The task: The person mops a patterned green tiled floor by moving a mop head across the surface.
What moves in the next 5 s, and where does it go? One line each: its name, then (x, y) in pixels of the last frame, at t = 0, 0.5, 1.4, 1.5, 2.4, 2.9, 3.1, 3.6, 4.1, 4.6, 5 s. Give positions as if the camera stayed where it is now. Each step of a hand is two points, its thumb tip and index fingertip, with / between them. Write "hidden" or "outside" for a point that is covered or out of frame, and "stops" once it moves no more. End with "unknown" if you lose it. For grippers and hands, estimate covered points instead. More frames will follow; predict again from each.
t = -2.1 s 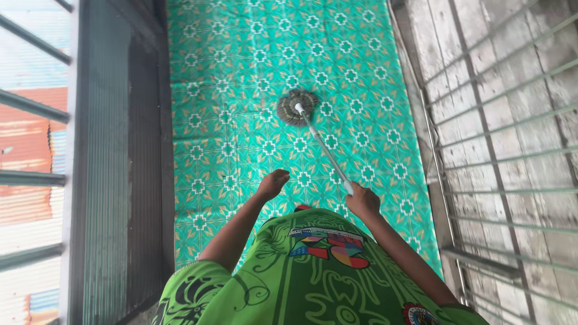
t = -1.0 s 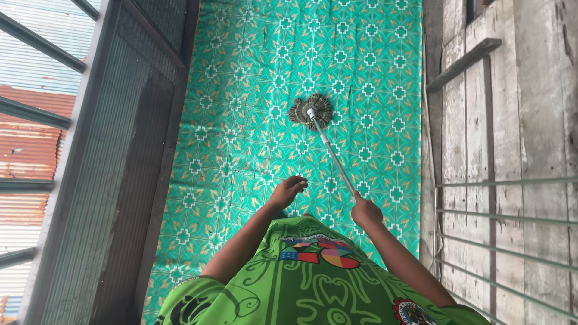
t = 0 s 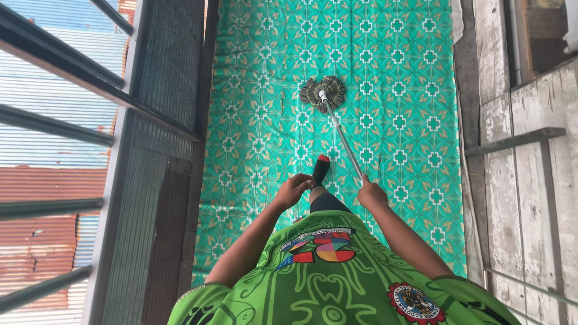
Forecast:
spin mop with gray head and metal handle: (335, 122) (333, 28) (327, 104) (323, 118) (312, 275) (311, 249) (311, 209) (305, 130) (313, 84) (326, 29) (334, 26)
left hand: (311, 181)/(312, 178) (286, 84)/(288, 84) (293, 145)/(297, 144) (289, 156)/(293, 155) (315, 304)/(319, 300) (294, 277)/(298, 272) (286, 245)/(290, 241) (258, 172)/(262, 170) (265, 129)/(270, 129) (295, 69)/(298, 72) (302, 74)/(304, 76)
right hand: (364, 189)/(366, 174) (357, 72)/(358, 63) (346, 171)/(354, 159) (344, 188)/(352, 175) outside outside (336, 291)/(340, 274) (323, 192)/(328, 179) (335, 147)/(339, 135) (352, 83)/(353, 74) (362, 83)/(363, 74)

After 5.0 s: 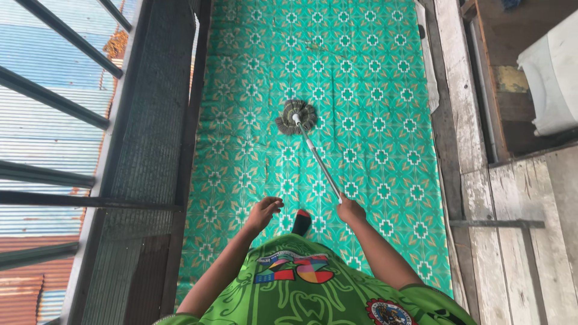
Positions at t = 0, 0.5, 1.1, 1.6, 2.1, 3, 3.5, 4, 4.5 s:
spin mop with gray head and metal handle: (311, 145) (315, 220) (336, 323) outside outside (317, 324) outside outside outside
left hand: (277, 204)/(280, 202) (282, 272)/(287, 267) outside outside outside outside outside outside outside
right hand: (340, 205)/(341, 191) (349, 293)/(352, 275) outside outside outside outside outside outside outside

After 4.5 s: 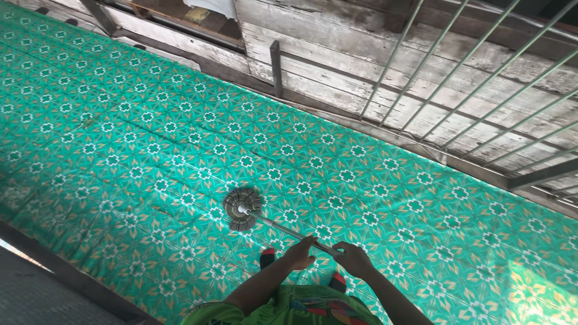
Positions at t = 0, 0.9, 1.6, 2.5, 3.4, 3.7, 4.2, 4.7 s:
spin mop with gray head and metal handle: (269, 222) (237, 216) (306, 266) (191, 198) (224, 229) (265, 257) (245, 240) (177, 201)
left hand: (317, 257)/(319, 234) (283, 248)/(286, 231) (352, 321)/(358, 304) (217, 244)/(217, 223) (268, 261)/(269, 237) (316, 305)/(323, 288) (290, 281)/(295, 268) (214, 223)/(215, 211)
right hand: (334, 256)/(335, 247) (301, 258)/(304, 249) outside (232, 230)/(239, 223) (282, 276)/(286, 263) (341, 321)/(342, 310) (311, 290)/(312, 281) (217, 235)/(220, 220)

